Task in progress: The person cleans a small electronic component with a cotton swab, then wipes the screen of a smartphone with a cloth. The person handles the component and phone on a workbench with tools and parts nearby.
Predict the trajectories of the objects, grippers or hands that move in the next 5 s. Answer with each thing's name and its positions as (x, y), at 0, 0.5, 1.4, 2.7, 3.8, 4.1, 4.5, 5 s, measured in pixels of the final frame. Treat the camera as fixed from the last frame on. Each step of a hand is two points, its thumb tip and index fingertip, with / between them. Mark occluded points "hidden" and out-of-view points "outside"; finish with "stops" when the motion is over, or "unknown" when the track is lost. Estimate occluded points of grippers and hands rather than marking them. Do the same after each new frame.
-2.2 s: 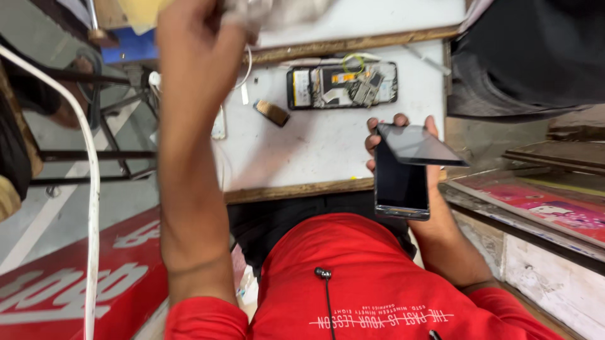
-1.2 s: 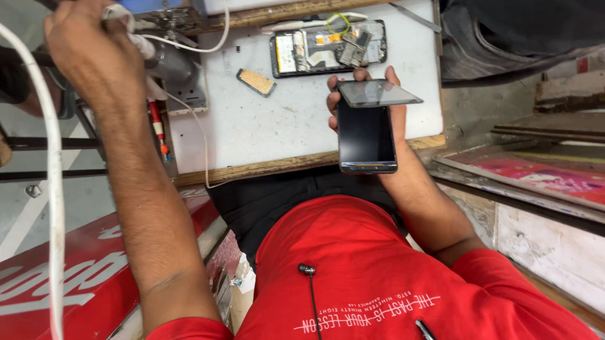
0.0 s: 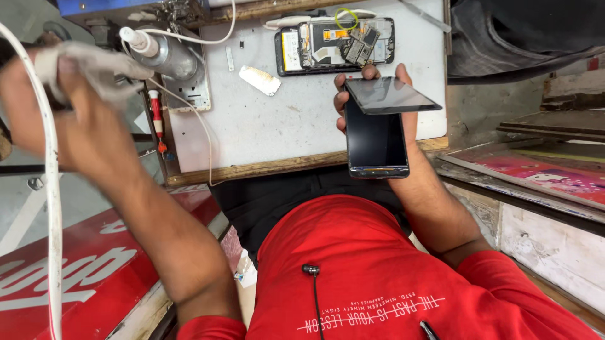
white cleaning cloth: (95, 71) (199, 167) (334, 180) (386, 134) (348, 181) (367, 188) (346, 180) (372, 194)
black smartphone: (376, 131) (367, 132) (359, 144) (353, 130) (354, 137) (357, 133) (361, 132) (359, 126)
black-bordered touchscreen glass panel: (391, 95) (384, 97) (366, 124) (346, 128) (362, 117) (365, 117) (371, 116) (360, 119)
left hand: (69, 67)/(68, 64) (178, 174)/(188, 170) (325, 184)/(336, 165) (361, 163)/(361, 158) (332, 193)/(343, 169) (349, 200)/(357, 172) (341, 187)/(347, 166) (349, 175)/(343, 180)
right hand: (400, 67)/(374, 84) (393, 64)/(365, 83) (402, 72)/(363, 91) (414, 75)/(365, 86) (416, 66)/(372, 79) (421, 64)/(375, 78) stops

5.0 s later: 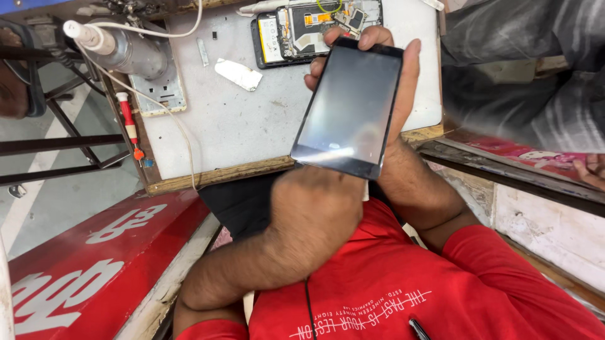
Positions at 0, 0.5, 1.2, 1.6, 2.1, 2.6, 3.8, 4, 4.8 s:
white cleaning cloth: (365, 191) (368, 160) (307, 186) (304, 150) (301, 103) (302, 135) (239, 96) (253, 97) hidden
black smartphone: (348, 115) (338, 118) (345, 115) (341, 122) (344, 120) (344, 118) (360, 113) (361, 117) (352, 131)
black-bordered touchscreen glass panel: (349, 108) (332, 114) (343, 97) (346, 102) (357, 95) (357, 93) (385, 78) (384, 87) (374, 76)
left hand: (339, 170)/(333, 177) (346, 149)/(350, 114) (293, 181)/(296, 158) (300, 148)/(307, 111) (285, 127)/(301, 98) (285, 151)/(304, 124) (238, 127)/(234, 97) (255, 145)/(241, 114) (323, 96)/(331, 73)
right hand: (419, 43)/(366, 58) (407, 47)/(355, 62) (411, 35)/(359, 55) (395, 34)/(347, 57) (388, 30)/(343, 56) (384, 28)/(339, 56) (418, 18)/(371, 41) (416, 26)/(371, 48) (388, 46)/(341, 61)

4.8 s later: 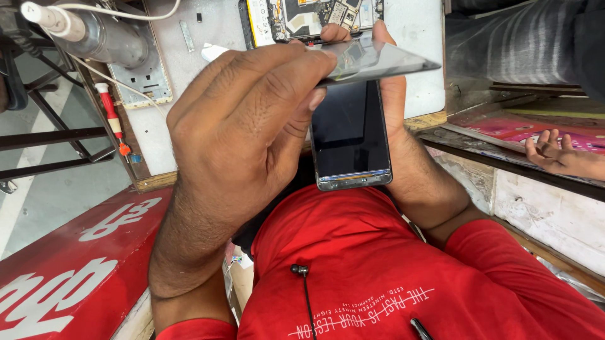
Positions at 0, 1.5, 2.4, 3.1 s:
black smartphone: (348, 121) (341, 142) (340, 143) (365, 120)
black-bordered touchscreen glass panel: (371, 60) (378, 15) (382, 18) (402, 35)
left hand: (313, 86)/(321, 60) (373, 34)/outside (391, 42)/(421, 12) (341, 65)/(369, 46)
right hand: (387, 25)/(334, 44) (375, 58)/(342, 54) (375, 59)/(340, 52) (395, 35)/(348, 39)

